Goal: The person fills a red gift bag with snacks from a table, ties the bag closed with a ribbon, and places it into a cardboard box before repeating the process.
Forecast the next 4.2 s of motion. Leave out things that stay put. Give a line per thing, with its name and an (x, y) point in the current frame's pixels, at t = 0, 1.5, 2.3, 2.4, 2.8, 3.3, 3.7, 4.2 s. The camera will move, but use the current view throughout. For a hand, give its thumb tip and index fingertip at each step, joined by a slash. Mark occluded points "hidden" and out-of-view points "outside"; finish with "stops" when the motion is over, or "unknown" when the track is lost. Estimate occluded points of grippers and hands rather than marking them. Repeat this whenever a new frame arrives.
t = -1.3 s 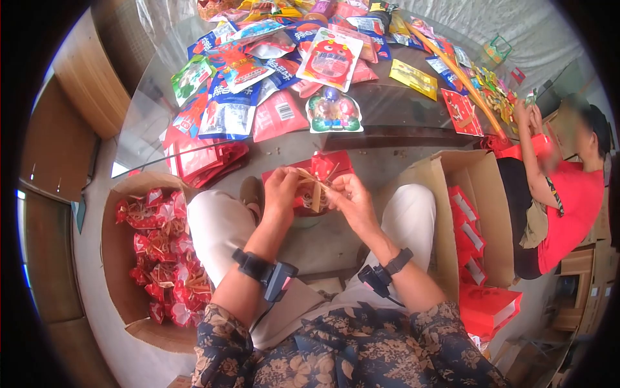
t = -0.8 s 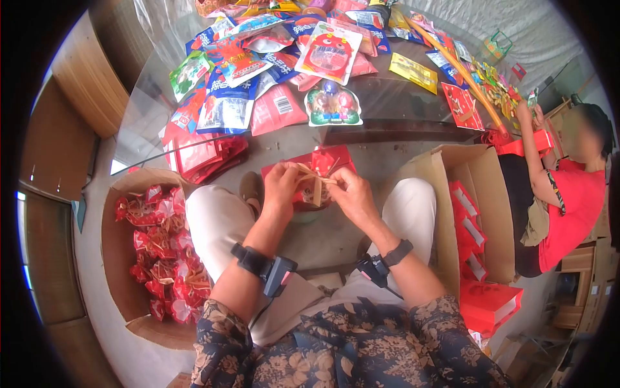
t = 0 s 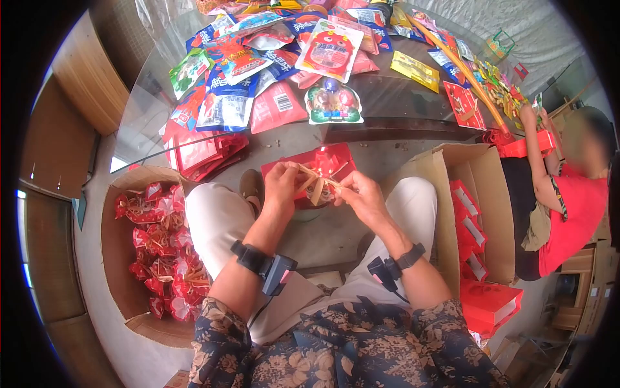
left hand: (295, 161)/(300, 166) (320, 179)/(314, 173) (301, 168)/(299, 167) (300, 168)/(297, 166) (305, 172)/(300, 168) (304, 171)/(300, 169) (305, 170)/(300, 168) (310, 170)/(304, 174)
right hand: (341, 189)/(342, 188) (337, 182)/(337, 184) (367, 159)/(367, 155) (389, 151)/(390, 147) (439, 145)/(444, 146) (385, 159)/(371, 172) (335, 166)/(333, 185) (336, 174)/(334, 187)

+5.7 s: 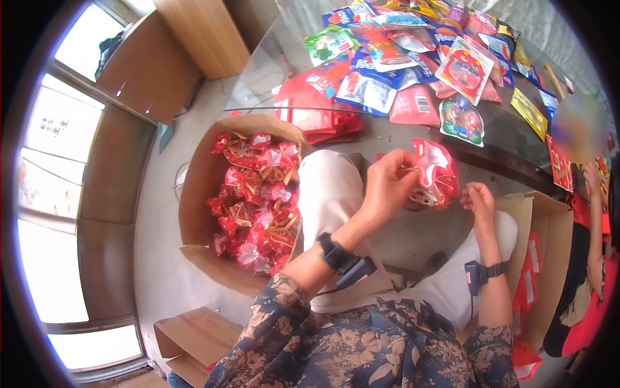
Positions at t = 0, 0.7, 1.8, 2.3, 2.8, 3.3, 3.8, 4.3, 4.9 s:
red gift bag with gold ribbon: (430, 177) (184, 193) (203, 162) (204, 153) stops
red gift bag with gold ribbon: (237, 150) (237, 150) (237, 150) (237, 150) (237, 150) (257, 147) (237, 148) (246, 146) (245, 154)
left hand: (412, 172)/(413, 164) (167, 197)/(163, 195) (198, 166)/(192, 168) (207, 164)/(205, 168) (237, 158)/(237, 159) (258, 153)/(254, 151) (234, 161)/(225, 150) (253, 149)/(253, 145) (229, 159)/(227, 157)
right hand: (472, 188)/(468, 186) (459, 193)/(456, 193) (454, 203)/(451, 202) (453, 208)/(451, 208) (457, 218)/(455, 218) (455, 222)/(454, 223) (452, 220)/(451, 221) (450, 221)/(449, 222) (447, 219)/(446, 220)

